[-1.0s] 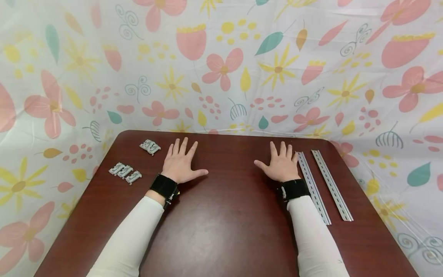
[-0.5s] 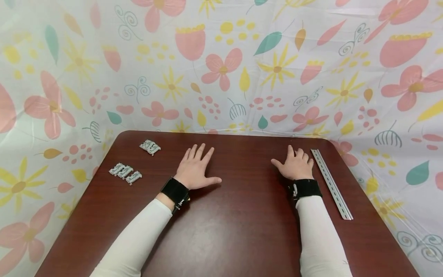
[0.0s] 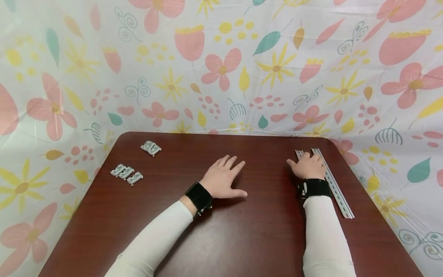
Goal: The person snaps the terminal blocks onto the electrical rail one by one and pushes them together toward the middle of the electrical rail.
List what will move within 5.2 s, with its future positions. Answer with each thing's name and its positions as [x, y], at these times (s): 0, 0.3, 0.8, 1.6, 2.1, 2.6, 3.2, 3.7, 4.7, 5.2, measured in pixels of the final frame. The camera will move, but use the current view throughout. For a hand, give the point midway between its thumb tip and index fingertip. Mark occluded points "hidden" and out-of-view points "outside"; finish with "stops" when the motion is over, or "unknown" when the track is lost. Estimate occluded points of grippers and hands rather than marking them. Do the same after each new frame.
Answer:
slotted silver DIN rail: [311, 184] [311, 184] [311, 184] [311, 183] [298, 171] [263, 165] [238, 172] [222, 177] [221, 171] [221, 170]
left hand: [252, 178] [268, 183] [274, 181] [267, 179] [258, 172] [242, 162] [232, 164] [221, 175] [204, 171] [202, 171]
right hand: [306, 157] [310, 160] [309, 173] [315, 179] [299, 170] [266, 164] [241, 173] [231, 178] [247, 175] [254, 174]

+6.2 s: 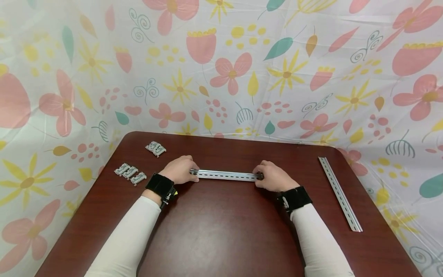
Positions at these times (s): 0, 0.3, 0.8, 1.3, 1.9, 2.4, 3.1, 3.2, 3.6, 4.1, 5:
left hand: [205, 176] [205, 176] [205, 176] [205, 176] [185, 165] [161, 173] [152, 179] [151, 179] [148, 180] [145, 180] [152, 177]

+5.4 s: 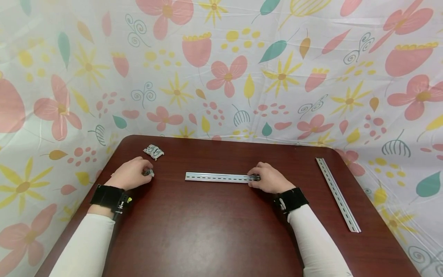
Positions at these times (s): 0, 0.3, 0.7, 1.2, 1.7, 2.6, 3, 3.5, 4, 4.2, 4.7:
gray terminal block: [147, 172] [154, 171] [161, 171] [174, 173] [190, 171] [213, 182] [214, 184] [214, 184] [218, 177] stops
left hand: [158, 173] [165, 171] [172, 171] [184, 172] [200, 172] [221, 182] [223, 184] [224, 185] [221, 181] stops
right hand: [255, 181] [255, 181] [255, 181] [255, 181] [252, 179] [226, 185] [226, 187] [227, 188] [230, 181] stops

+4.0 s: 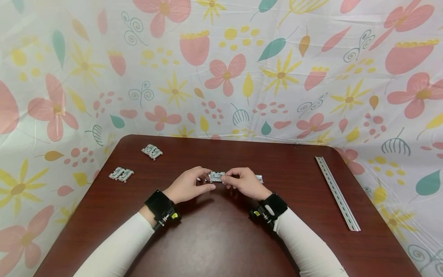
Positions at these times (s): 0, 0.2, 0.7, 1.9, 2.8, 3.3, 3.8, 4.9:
gray terminal block: [217, 177] [217, 176] [217, 177] [220, 178] [224, 172] [219, 175] [216, 176] hidden
left hand: [220, 181] [220, 183] [218, 183] [220, 184] [205, 179] [203, 183] stops

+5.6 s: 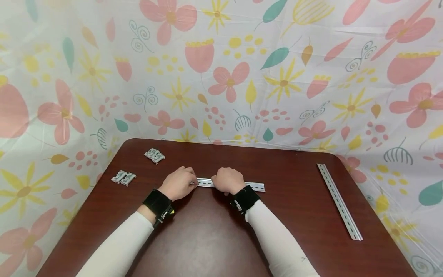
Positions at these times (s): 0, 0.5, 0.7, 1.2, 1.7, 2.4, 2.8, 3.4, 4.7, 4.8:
left hand: [203, 187] [203, 187] [203, 187] [203, 187] [203, 187] [203, 186] [203, 186] [177, 169] [139, 180] [140, 180]

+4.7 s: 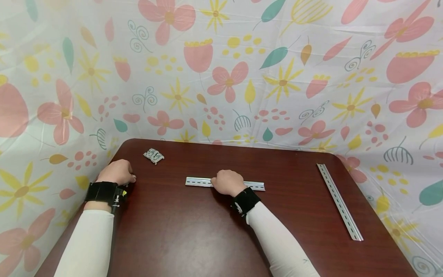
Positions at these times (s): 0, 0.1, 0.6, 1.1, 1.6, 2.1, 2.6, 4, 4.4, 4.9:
gray terminal block: hidden hidden hidden [130, 178] [130, 179] [136, 175] [152, 170] [196, 176] stops
left hand: [138, 180] [139, 180] [140, 180] [135, 182] [135, 183] [137, 179] [156, 174] [202, 176] [206, 178] [208, 178]
right hand: [223, 183] [223, 183] [223, 183] [223, 184] [223, 184] [222, 183] [222, 183] [217, 179] stops

